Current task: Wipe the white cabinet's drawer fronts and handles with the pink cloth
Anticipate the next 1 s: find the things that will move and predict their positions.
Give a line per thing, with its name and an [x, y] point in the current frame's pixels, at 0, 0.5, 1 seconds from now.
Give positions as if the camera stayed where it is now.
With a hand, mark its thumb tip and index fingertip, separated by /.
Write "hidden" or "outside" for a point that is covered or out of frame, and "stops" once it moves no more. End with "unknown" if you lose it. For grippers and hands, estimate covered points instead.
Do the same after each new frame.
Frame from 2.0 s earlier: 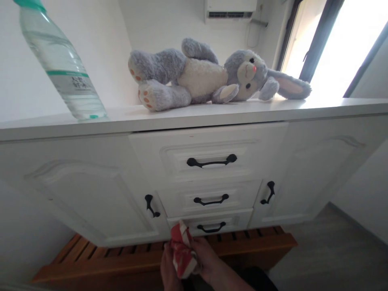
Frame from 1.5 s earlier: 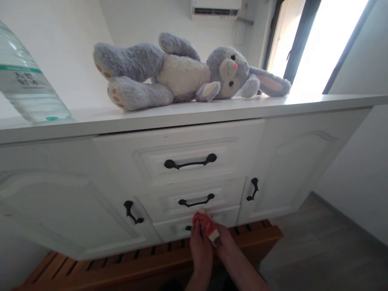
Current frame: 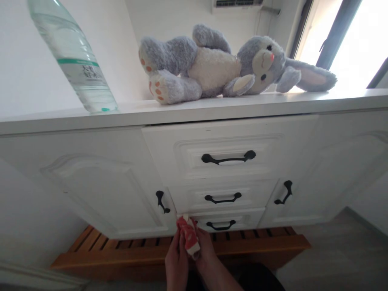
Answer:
pink and red cloth: [189, 235] [215, 228] [242, 232]
left hand: [183, 235]/[183, 229] [211, 227]/[211, 222] [242, 234]/[243, 230]

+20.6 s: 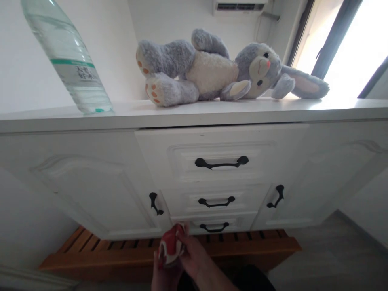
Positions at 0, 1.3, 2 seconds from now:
pink and red cloth: [172, 247] [197, 243] [205, 225]
left hand: [162, 243]/[177, 240] [200, 231]/[201, 231] [215, 229]/[212, 220]
right hand: [178, 232]/[179, 230] [200, 236]/[202, 234] [220, 222]/[214, 222]

